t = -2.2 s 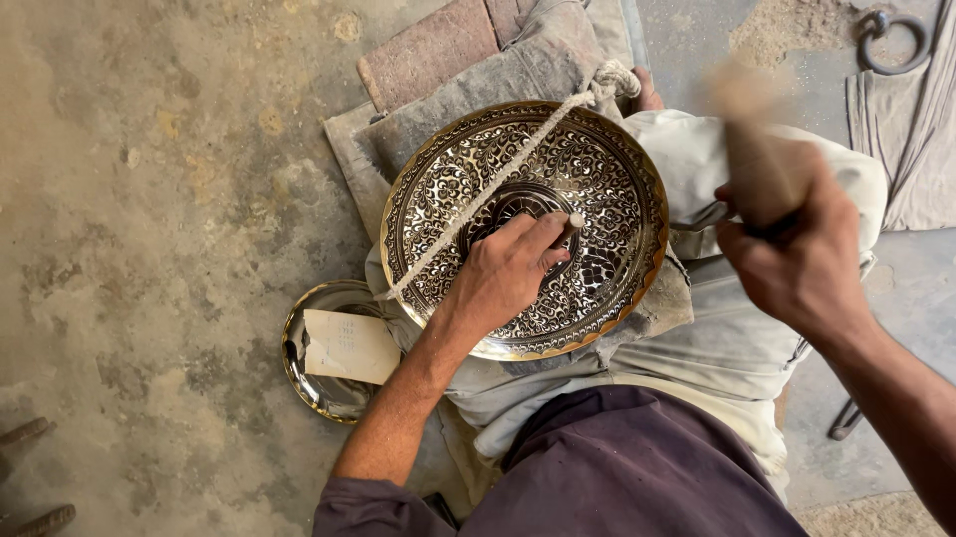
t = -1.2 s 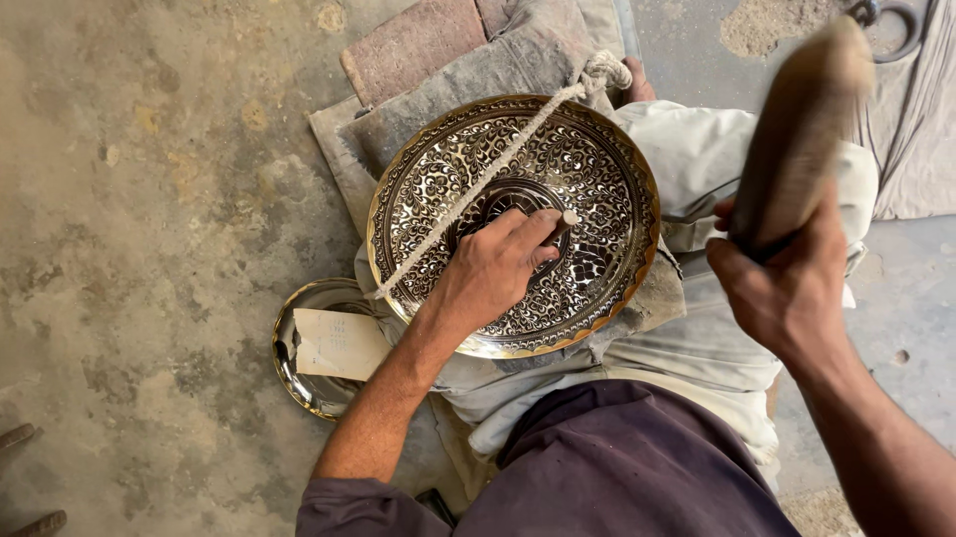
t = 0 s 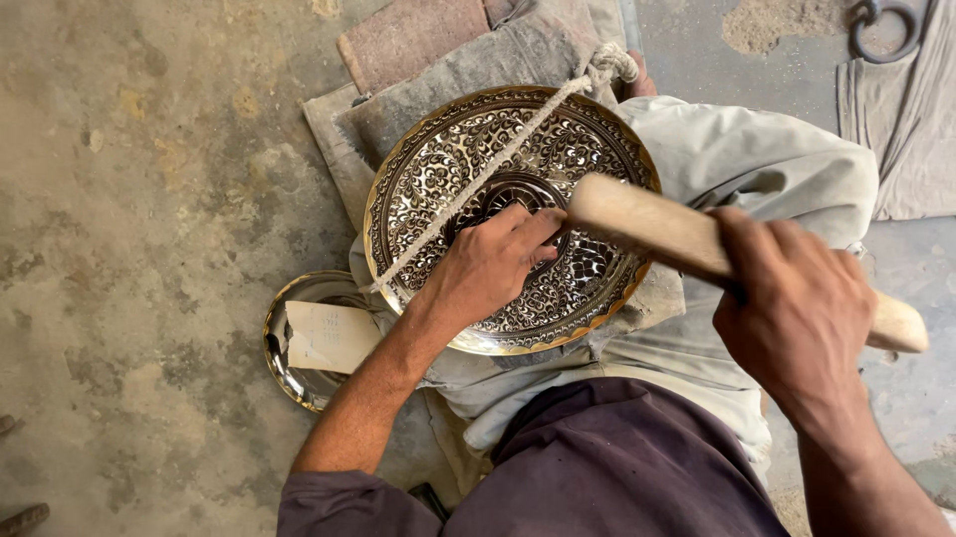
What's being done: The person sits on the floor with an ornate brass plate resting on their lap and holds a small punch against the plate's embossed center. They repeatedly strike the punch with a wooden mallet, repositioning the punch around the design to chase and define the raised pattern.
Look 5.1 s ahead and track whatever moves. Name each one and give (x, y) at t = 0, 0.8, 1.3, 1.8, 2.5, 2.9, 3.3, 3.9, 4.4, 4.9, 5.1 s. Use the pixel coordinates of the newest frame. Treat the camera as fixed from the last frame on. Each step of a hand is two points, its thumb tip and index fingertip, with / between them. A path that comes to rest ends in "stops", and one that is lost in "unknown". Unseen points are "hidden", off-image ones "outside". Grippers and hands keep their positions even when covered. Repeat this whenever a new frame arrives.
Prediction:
wooden mallet stick: (732, 257) (731, 267) (717, 240) (733, 226) (727, 266) (720, 262) (736, 210) (720, 171) (723, 225) (723, 181) (725, 164)
small metal punch: (559, 228) (561, 229) (562, 228) (560, 226) (560, 227) (526, 221) (526, 227) (532, 230) (531, 236) (538, 230) (539, 228)
left hand: (550, 247)/(563, 212) (550, 250)/(561, 212) (551, 250)/(559, 215) (548, 249)/(556, 211) (553, 248)/(559, 212) (542, 237)/(539, 210) (544, 246)/(534, 212) (543, 253)/(533, 217) (541, 251)/(533, 213) stops
right hand: (740, 271)/(726, 218) (737, 276)/(730, 232) (723, 265)/(737, 203) (729, 282)/(760, 208) (739, 288)/(744, 235) (730, 293)/(739, 229) (744, 247)/(733, 167) (736, 228)/(752, 142) (735, 229)/(706, 186) (715, 231)/(729, 161) (710, 229)/(732, 161)

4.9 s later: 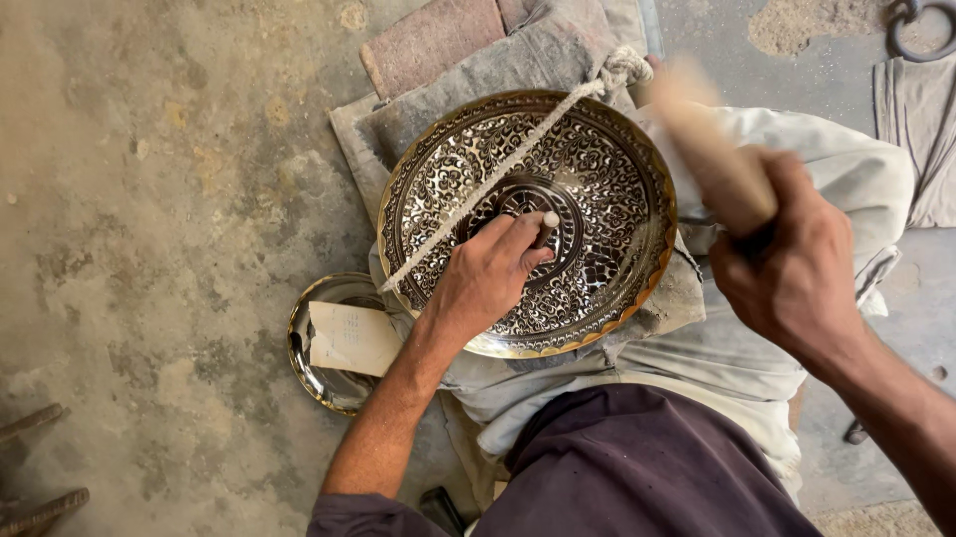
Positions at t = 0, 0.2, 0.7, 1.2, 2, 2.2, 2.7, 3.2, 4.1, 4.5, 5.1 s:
wooden mallet stick: (732, 179) (734, 161) (723, 201) (704, 206) (720, 250) (725, 269) (745, 247) (769, 235) (774, 262) (681, 274) (819, 238)
small metal punch: (545, 230) (547, 229) (551, 228) (554, 229) (556, 232) (551, 237) (558, 232) (558, 233) (556, 237) (555, 236) (412, 347)
left hand: (549, 252)/(544, 213) (550, 252)/(547, 212) (547, 253)/(548, 216) (541, 251)/(551, 219) (540, 254)/(552, 221) (539, 254)/(553, 220) (537, 254)/(553, 220) (537, 258)/(551, 221) (534, 260)/(548, 225) (533, 261)/(546, 226) (460, 322)/(437, 307)
right hand: (725, 230)/(738, 159) (718, 227)/(741, 158) (739, 230)/(719, 168) (717, 240)/(720, 185) (712, 271)/(713, 222) (729, 275)/(712, 226) (698, 282)/(743, 234) (691, 294)/(741, 235) (691, 289)/(747, 252) (698, 322)/(710, 258) (778, 289)/(818, 256)

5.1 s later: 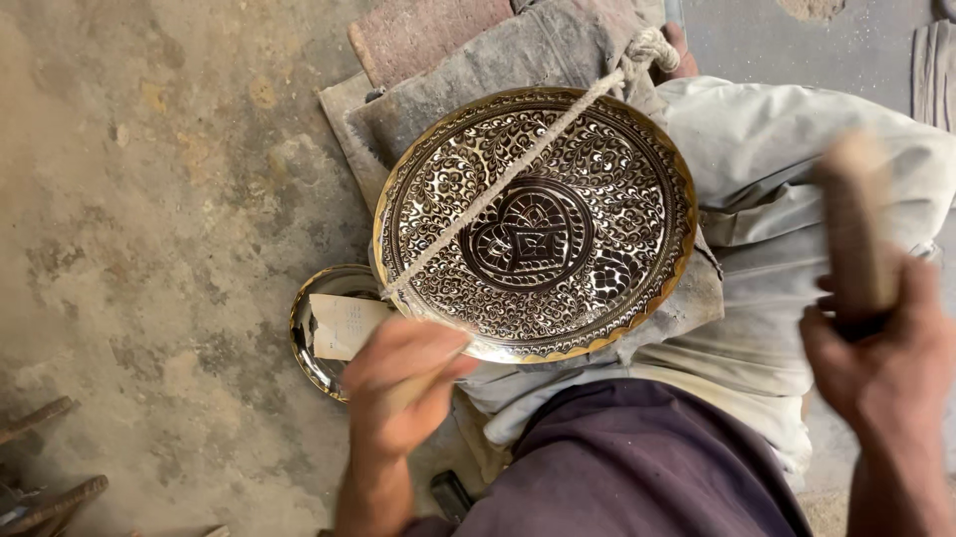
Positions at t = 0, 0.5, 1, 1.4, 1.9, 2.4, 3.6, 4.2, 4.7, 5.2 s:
wooden mallet stick: (859, 246) (930, 279) outside (952, 306) outside (777, 18) (670, 146) (639, 138) (648, 138) (748, 142)
small metal punch: (418, 383) (426, 355) (380, 300) (339, 340) (528, 224) (537, 211) (524, 235) (521, 232) (520, 237) (496, 222)
left hand: (469, 349)/(444, 344) (460, 361)/(446, 347) (407, 320)/(380, 289) (377, 341)/(338, 318) (553, 228)/(525, 201) (559, 226)/(538, 197) (544, 235)/(524, 228) (541, 237)/(527, 229) (537, 242)/(523, 229) (528, 227)/(512, 215)
right hand: (810, 301)/(856, 265) (866, 267)/(884, 269) (914, 337)/(924, 315) (872, 308)/(898, 281) (895, 213)/outside (747, 130)/(767, 45) (715, 131)/(634, 89) (707, 170)/(643, 95) (709, 175)/(643, 93) (813, 178)/(766, 91)

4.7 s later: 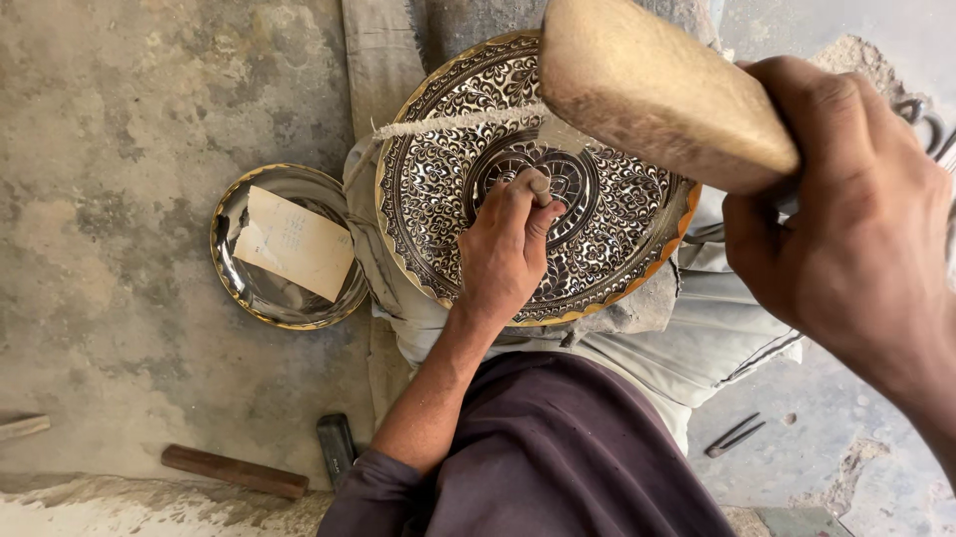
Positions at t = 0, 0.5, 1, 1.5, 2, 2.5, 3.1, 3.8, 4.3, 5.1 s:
wooden mallet stick: (724, 127) (780, 169) (838, 149) (748, 178) (674, 164) (626, 203) (673, 162) (740, 275) (823, 184) (698, 167)
small metal punch: (541, 191) (520, 170) (601, 178) (575, 179) (522, 208) hidden hidden (620, 198) (577, 182) (532, 198)
left hand: (555, 201)/(545, 185) (548, 186)/(537, 169) (578, 189)/(612, 167) (575, 202)/(585, 167) (543, 209)/(527, 208) (516, 246)/(516, 253) (545, 213)/(535, 209) (573, 202)/(608, 185) (570, 207)/(580, 169) (550, 205)/(535, 190)
right hand: (756, 179)/(746, 81) (814, 217)/(818, 128) (769, 226)/(834, 159) (772, 195)/(761, 152) (719, 190)/(678, 124) (575, 196)/(554, 139) (723, 184)/(678, 125) (747, 290)/(760, 253) (749, 236)/(796, 177) (732, 188)/(700, 126)

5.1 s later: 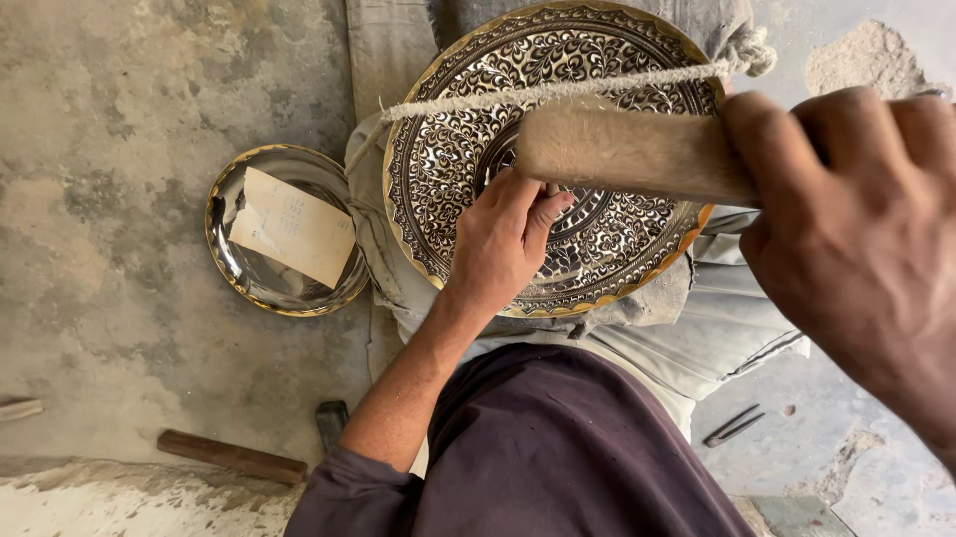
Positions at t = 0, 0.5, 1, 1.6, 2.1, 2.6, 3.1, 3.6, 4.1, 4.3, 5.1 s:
wooden mallet stick: (739, 158) (748, 159) (732, 142) (732, 153) (726, 147) (752, 142) (774, 100) (718, 116) (732, 155) (750, 146) (746, 176)
small metal punch: (550, 188) (560, 185) (545, 179) (547, 185) (546, 184) (546, 185) (549, 184) (553, 184) (559, 184) (562, 183) (504, 191)
left hand: (569, 195)/(554, 179) (569, 197)/(564, 165) (566, 201)/(551, 176) (562, 200)/(547, 182) (561, 204)/(549, 176) (558, 209)/(549, 174) (561, 206)/(551, 171) (562, 211)/(557, 166) (563, 210)/(563, 169) (566, 208)/(570, 167) (531, 199)/(513, 194)
right hand: (775, 182)/(746, 114) (786, 191)/(774, 109) (769, 189)/(750, 111) (763, 185)/(743, 112) (752, 180)/(747, 103) (761, 190)/(773, 113) (740, 170)/(751, 87) (734, 167)/(768, 82) (748, 186)/(762, 117) (756, 192)/(774, 130) (767, 184)/(752, 142)

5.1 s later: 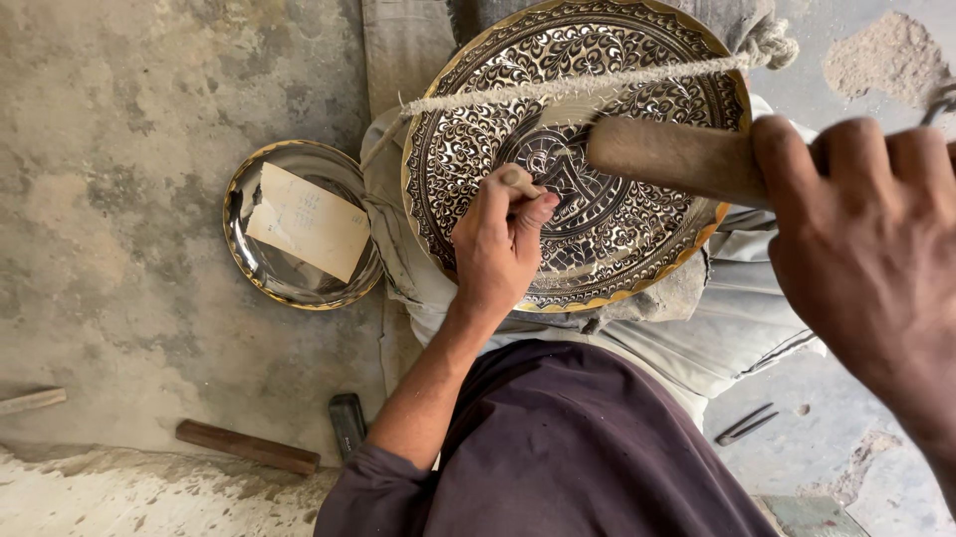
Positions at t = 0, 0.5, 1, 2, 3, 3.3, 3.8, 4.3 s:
wooden mallet stick: (769, 170) (769, 153) (816, 145) (825, 155) (720, 128) (705, 113) (781, 175) (763, 294)
small metal punch: (523, 185) (535, 175) (591, 175) (608, 181) (520, 187) (534, 178) (595, 179) (638, 221)
left hand: (550, 193)/(532, 189) (558, 188)/(543, 172) (589, 197)/(597, 161) (590, 204)/(610, 168) (548, 185)/(533, 167) (551, 186)/(536, 177) (580, 190)/(599, 171) (606, 201)/(642, 205)
right hand: (791, 178)/(777, 136) (815, 175)/(788, 110) (802, 200)/(820, 130) (793, 211)/(818, 162) (752, 155)/(739, 56) (731, 132)/(697, 58) (775, 226)/(801, 160) (699, 327)/(748, 302)

